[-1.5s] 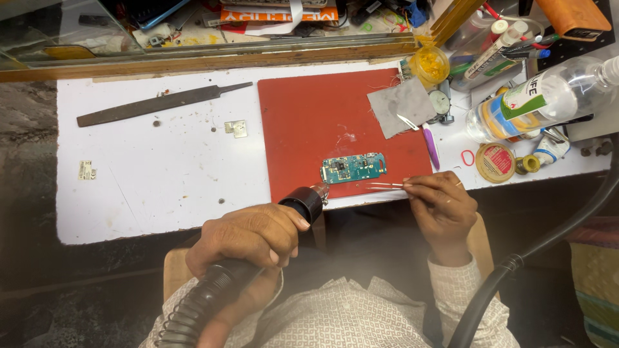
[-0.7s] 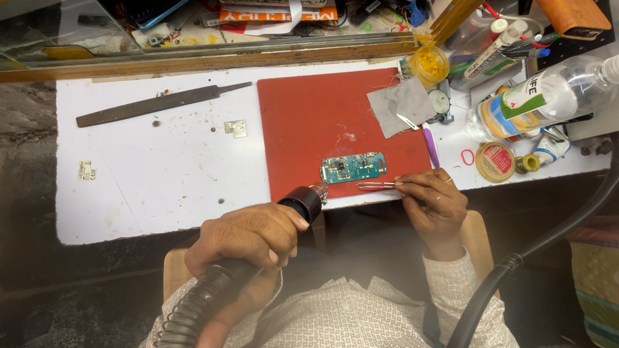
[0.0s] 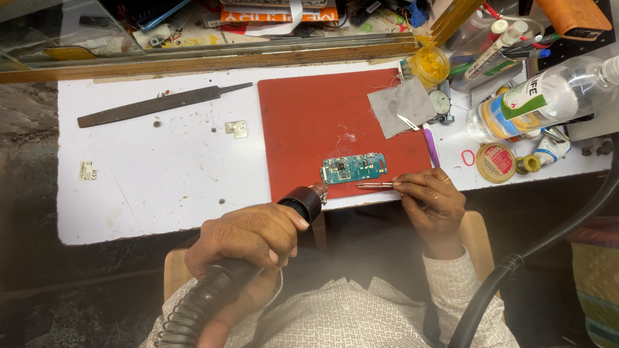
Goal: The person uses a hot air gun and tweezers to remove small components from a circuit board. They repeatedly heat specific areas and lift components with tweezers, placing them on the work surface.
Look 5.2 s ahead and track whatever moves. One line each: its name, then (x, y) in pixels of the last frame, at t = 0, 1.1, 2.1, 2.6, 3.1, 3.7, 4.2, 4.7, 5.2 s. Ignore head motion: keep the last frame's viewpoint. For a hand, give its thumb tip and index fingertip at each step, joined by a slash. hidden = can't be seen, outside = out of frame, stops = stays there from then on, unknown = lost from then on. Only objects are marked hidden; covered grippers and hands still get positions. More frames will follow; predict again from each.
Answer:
metal tweezers: (388, 186) (390, 186) (400, 183) (394, 181) (391, 174) stops
left hand: (212, 342)/(265, 256) (244, 302)/(266, 256) (245, 311)/(263, 256) (214, 335)/(264, 256) (215, 335)/(264, 256) (203, 338)/(263, 256) (204, 342)/(263, 255) (289, 251)/(269, 252) (286, 257)/(267, 254)
right hand: (402, 189)/(398, 185) (404, 190)/(400, 184) (406, 187)/(409, 177) (404, 184)/(405, 180) (403, 175)/(404, 170) stops

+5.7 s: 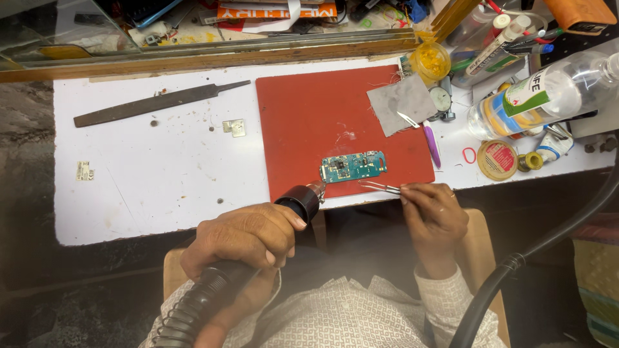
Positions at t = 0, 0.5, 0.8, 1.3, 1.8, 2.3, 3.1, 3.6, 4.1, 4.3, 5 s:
metal tweezers: (391, 189) (387, 190) (387, 190) (386, 191) (387, 191) (409, 179) (405, 175) (380, 183) (361, 178) stops
left hand: (288, 249)/(266, 255) (287, 252)/(268, 256) (224, 327)/(263, 259) (289, 257)/(265, 257) (267, 274)/(265, 262) (246, 312)/(269, 253) (290, 246)/(265, 260) (283, 232)/(261, 245) (285, 243)/(265, 247) (275, 249)/(264, 248) (225, 306)/(263, 249)
right hand: (405, 193)/(406, 186) (399, 197)/(401, 189) (400, 196)/(402, 189) (399, 197)/(400, 190) (400, 196)/(400, 191) (421, 187)/(421, 178) (420, 184)/(414, 176) (396, 185)/(397, 180) (375, 180)/(374, 176) stops

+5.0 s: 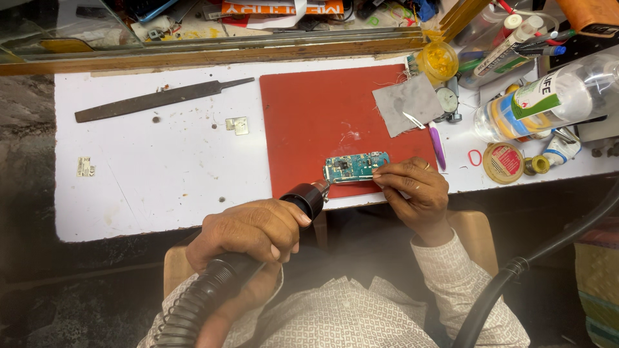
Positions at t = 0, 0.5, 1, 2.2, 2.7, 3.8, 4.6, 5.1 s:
black hot air gun: (265, 236) (265, 237) (266, 237) (266, 236) (259, 245) (254, 249) (232, 274) (241, 264)
metal tweezers: (366, 178) (368, 182) (367, 182) (368, 179) (470, 68) (418, 150) (455, 55) (425, 134)
left hand: (228, 310)/(267, 251) (261, 274)/(269, 254) (218, 329)/(265, 259) (213, 337)/(268, 256) outside/(258, 268) (241, 311)/(258, 266) (257, 325)/(239, 344) (257, 316)/(234, 306)
right hand: (380, 180)/(379, 176) (383, 181)/(383, 180) (381, 183)/(381, 181) (383, 178)/(384, 178) (484, 86)/(483, 79) (436, 155)/(442, 149) (464, 66)/(464, 57) (435, 140)/(441, 131)

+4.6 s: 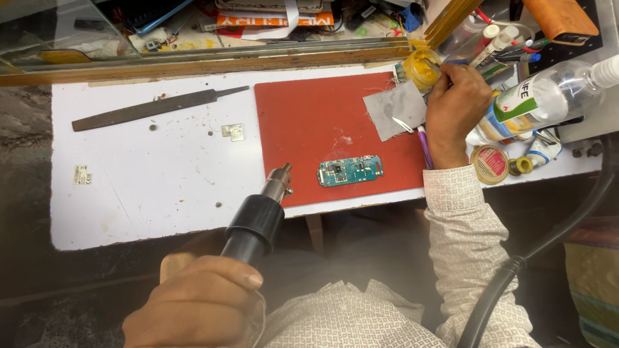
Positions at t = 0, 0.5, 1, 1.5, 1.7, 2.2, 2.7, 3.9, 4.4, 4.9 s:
black hot air gun: (234, 266) (243, 256) (250, 246) (250, 245) (251, 243) (251, 244) (251, 245) (259, 240) stops
metal tweezers: (437, 66) (412, 139) (361, 189) (360, 191) (362, 192) (357, 190) (355, 189) (363, 188) stops
left hand: (259, 313)/(241, 332) (259, 303)/(237, 296) (191, 346)/(246, 272) (202, 344)/(249, 269) (201, 338)/(250, 268) (209, 329)/(249, 268) (205, 336)/(252, 268) (264, 275)/(267, 258) (238, 307)/(262, 265) (222, 332)/(266, 261)
right hand: (446, 75)/(446, 68) (422, 144)/(427, 135) (372, 191)/(377, 189) (373, 195)/(376, 192) (372, 195)/(375, 193) (368, 193)/(373, 191) (367, 193)/(368, 190) (373, 190)/(377, 190) stops

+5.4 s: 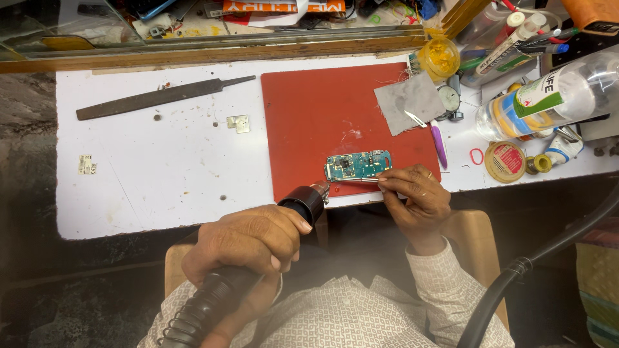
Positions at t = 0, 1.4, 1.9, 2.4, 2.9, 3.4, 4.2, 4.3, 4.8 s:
left hand: (229, 325)/(269, 264) (289, 242)/(274, 253) (294, 244)/(279, 252) (296, 244)/(280, 251) (298, 234)/(281, 250) (302, 239)/(281, 252) (293, 238)/(283, 253) (293, 236)/(282, 252) (302, 241)/(281, 252)

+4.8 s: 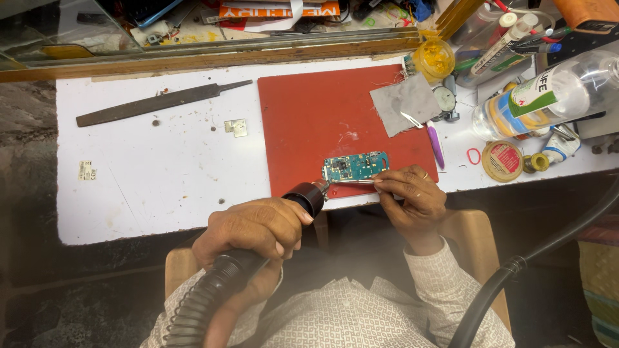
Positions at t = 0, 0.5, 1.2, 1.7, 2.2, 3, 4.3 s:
left hand: (298, 239)/(278, 250) (294, 236)/(278, 251) (292, 253)/(278, 255) (295, 239)/(278, 254) (289, 241)/(280, 255) (294, 253)/(283, 255) (297, 244)/(281, 256)

